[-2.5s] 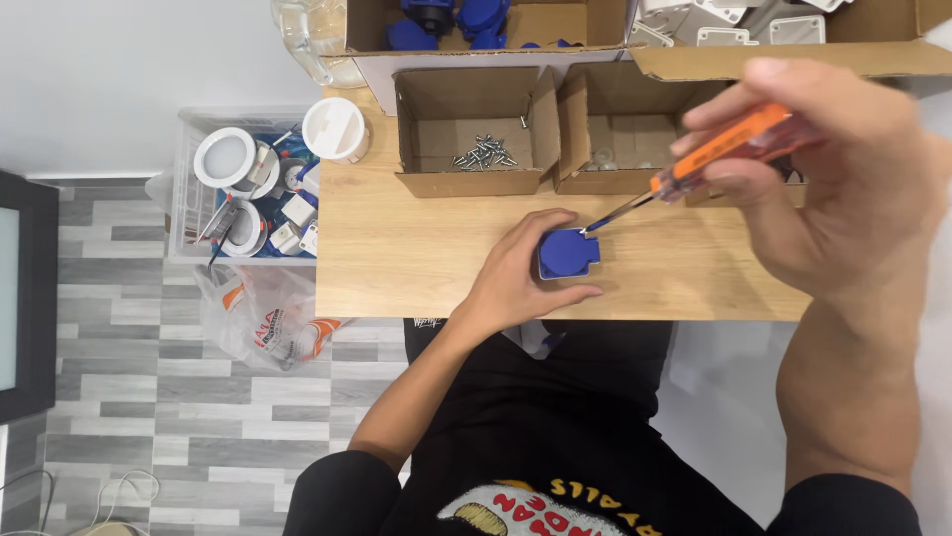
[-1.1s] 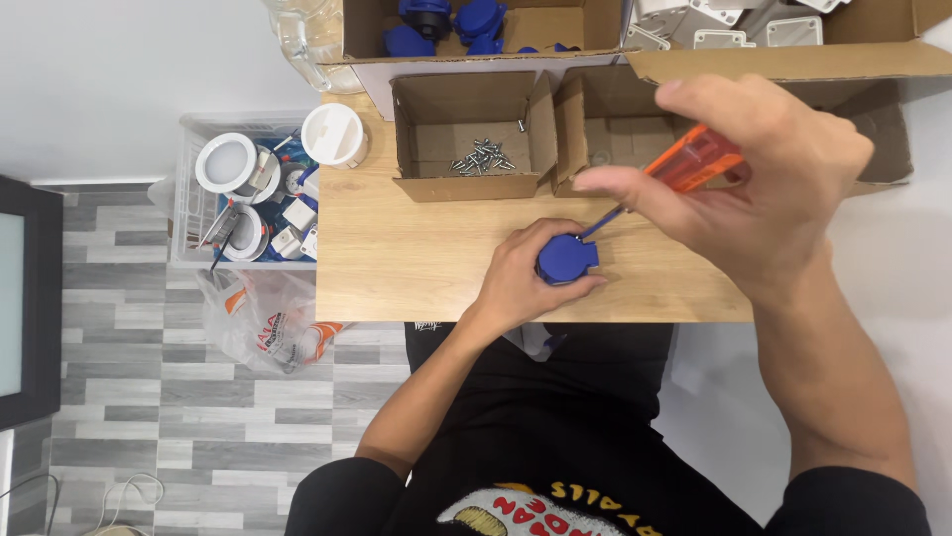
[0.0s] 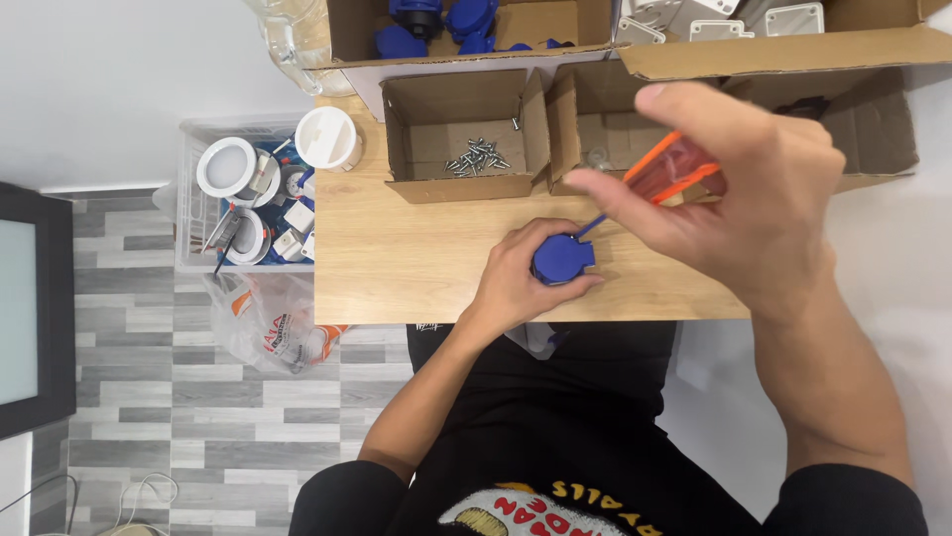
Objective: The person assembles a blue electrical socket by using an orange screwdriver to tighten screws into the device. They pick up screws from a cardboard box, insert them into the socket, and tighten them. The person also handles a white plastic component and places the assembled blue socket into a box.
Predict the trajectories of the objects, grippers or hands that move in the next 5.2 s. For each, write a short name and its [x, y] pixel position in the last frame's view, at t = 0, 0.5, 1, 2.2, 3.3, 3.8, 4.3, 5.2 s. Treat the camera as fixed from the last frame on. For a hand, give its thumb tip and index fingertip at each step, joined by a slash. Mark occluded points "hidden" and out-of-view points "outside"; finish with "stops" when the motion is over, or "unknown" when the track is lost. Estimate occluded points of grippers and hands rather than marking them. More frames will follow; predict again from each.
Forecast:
orange-handled screwdriver: [646, 183] [639, 198] [653, 189] [644, 196] [642, 198] stops
right hand: [567, 174]/[655, 100] [644, 211]/[646, 132] [589, 167]/[663, 109] [599, 152]/[659, 124] [604, 169]/[650, 128] [649, 221]/[606, 152] [592, 196]/[629, 142] [628, 220]/[627, 163]

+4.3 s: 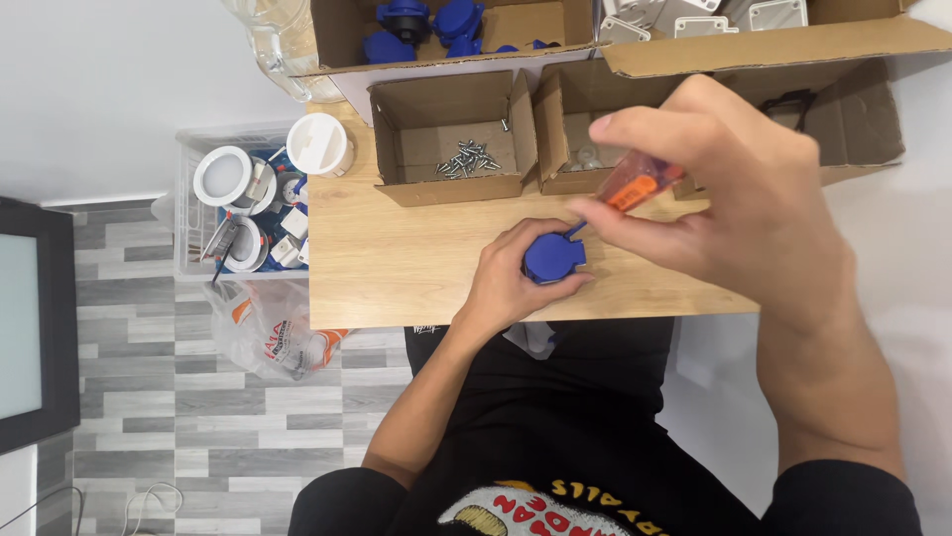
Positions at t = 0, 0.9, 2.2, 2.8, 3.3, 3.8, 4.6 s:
orange-handled screwdriver: [622, 195] [618, 200] [623, 189] [633, 225] [695, 295] [701, 223] [525, 97]
left hand: [592, 279]/[571, 228] [592, 281]/[573, 229] [594, 282]/[569, 229] [591, 284]/[566, 240] [587, 269]/[560, 229] [583, 269]/[553, 232] [588, 277]/[560, 234]
right hand: [573, 193]/[605, 138] [607, 215]/[603, 160] [570, 214]/[645, 130] [652, 232]/[624, 206] [731, 300]/[680, 297] [741, 288]/[711, 213] [544, 100]/[545, 73]

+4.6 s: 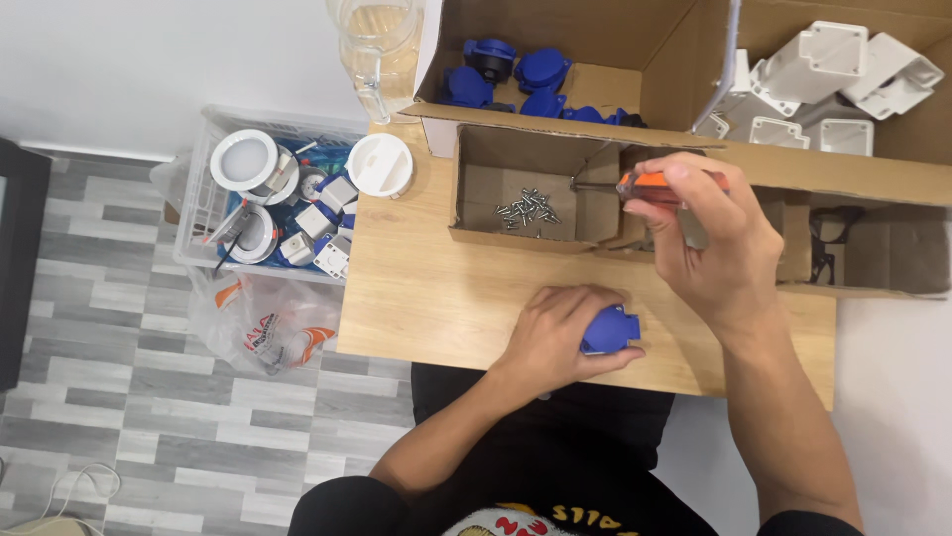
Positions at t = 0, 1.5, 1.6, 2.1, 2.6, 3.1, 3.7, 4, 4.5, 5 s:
orange-handled screwdriver: [640, 185] [828, 373] [822, 378] [825, 383] [836, 384] [789, 365] [767, 349] [773, 352] [774, 381] [760, 351]
blue electrical socket: [607, 331] [614, 345] [614, 345] [614, 345] [609, 347] [609, 349] stops
small silver screw: [573, 183] [573, 275] [573, 276] [594, 302] [643, 352] [633, 340] [631, 339] [628, 336] [634, 342] [628, 334]
left hand: [642, 353]/[619, 305] [596, 298]/[594, 285] [595, 299]/[593, 286] [613, 325]/[613, 314] [605, 366]/[640, 343] [633, 383]/[633, 330] [640, 390]/[643, 335] [644, 390]/[642, 336] [654, 379]/[640, 338] [654, 378]/[642, 334]
right hand: [651, 187]/[676, 174] [885, 397]/outside [879, 400]/outside [897, 417]/[929, 363] [860, 394]/[942, 367] [776, 359]/[937, 349] [734, 351]/[858, 290] [707, 319]/[828, 284] [798, 391]/[805, 347] [690, 314]/[805, 285]

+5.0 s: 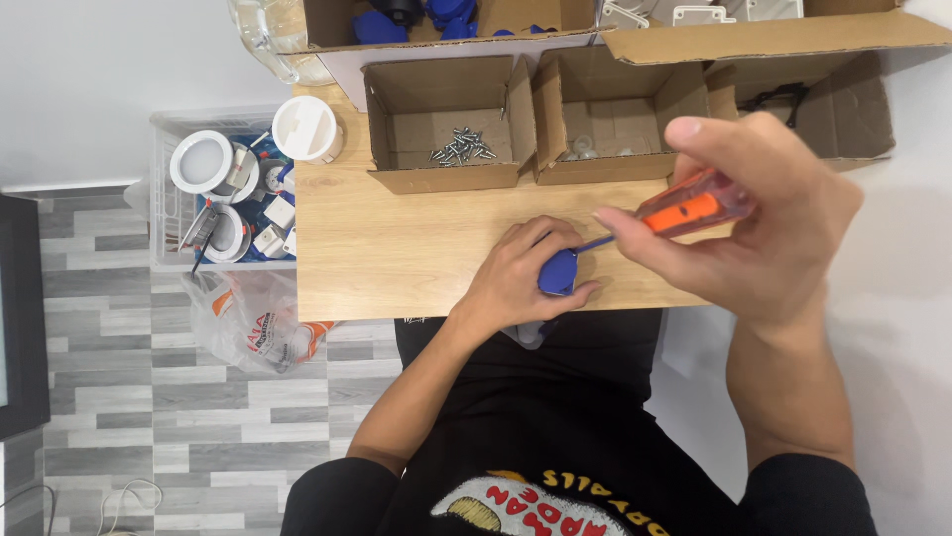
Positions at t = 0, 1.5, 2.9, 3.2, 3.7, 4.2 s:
orange-handled screwdriver: [663, 219] [650, 231] [657, 232] [657, 231] [649, 252] [635, 244]
right hand: [598, 200]/[687, 136] [671, 250]/[649, 176] [629, 236]/[664, 167] [584, 232]/[669, 176] [692, 255]/[628, 228] [577, 254]/[619, 190]

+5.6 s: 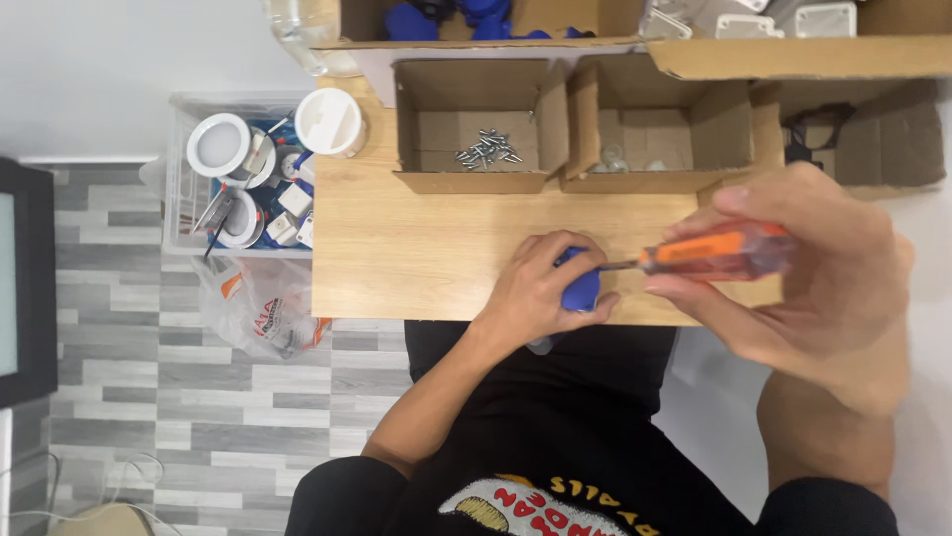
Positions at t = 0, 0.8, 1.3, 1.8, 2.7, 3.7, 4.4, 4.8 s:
orange-handled screwdriver: [675, 259] [603, 138] [570, 131] [731, 207] [708, 298] [680, 323] [784, 352] [807, 306]
blue electrical socket: [577, 281] [575, 278] [571, 262] [569, 267] [569, 267] [569, 267] [573, 270] [582, 271]
small silver screw: hidden [500, 114] [506, 112] [520, 139] [539, 248] [519, 248] [586, 301] [642, 295]
left hand: [618, 295]/[603, 264] [614, 298]/[588, 243] [612, 277]/[583, 231] [567, 269]/[535, 220] [534, 252]/[536, 240] [513, 242]/[520, 240] [557, 300]/[572, 264] [603, 298]/[606, 252]
right hand: [654, 293]/[719, 201] [619, 153]/[642, 131] [575, 142]/[582, 115] [783, 222]/[889, 227] [768, 319]/[820, 320] [719, 361]/[778, 366] [887, 398]/[885, 343] [857, 325]/[892, 282]

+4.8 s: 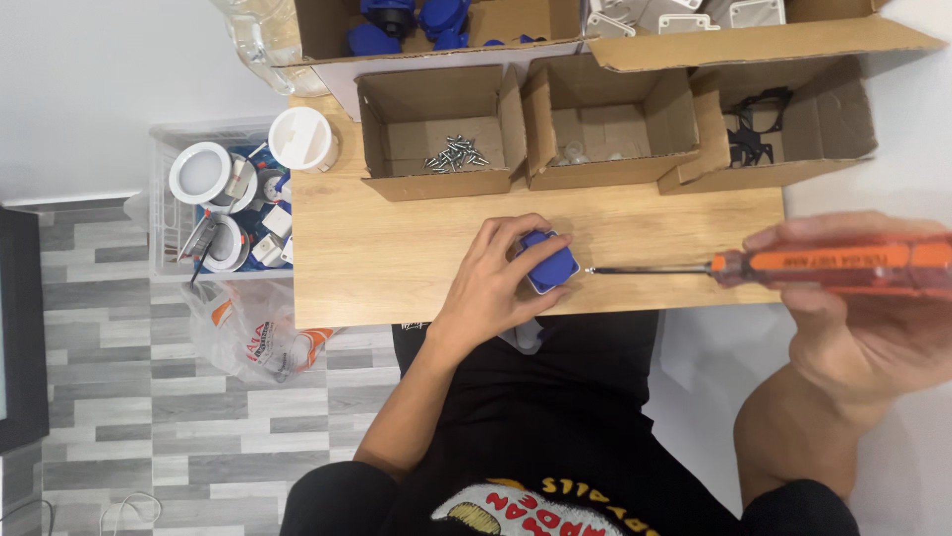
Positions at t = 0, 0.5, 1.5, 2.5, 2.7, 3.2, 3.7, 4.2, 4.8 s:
orange-handled screwdriver: [744, 268] [708, 225] [687, 213] [646, 186] [644, 195] [645, 224] [642, 205] [641, 227] [642, 198]
small silver screw: [589, 270] [595, 256] [586, 273] [551, 283] [556, 286] [574, 316] [591, 304] [589, 337] hidden
left hand: [570, 285]/[566, 240] [595, 295]/[568, 234] [596, 293]/[586, 247] [589, 285]/[570, 240] [589, 283]/[570, 240] [590, 281]/[570, 240] [592, 283]/[570, 244] [591, 280]/[568, 242] [587, 286]/[575, 243]
right hand: [787, 281]/[815, 238] [711, 232]/[833, 152] [620, 198]/[730, 135] [610, 145]/[680, 99] [584, 166]/[668, 96] [641, 234]/[655, 139] [602, 156]/[658, 120] [663, 217]/[632, 127] [604, 166]/[663, 81]

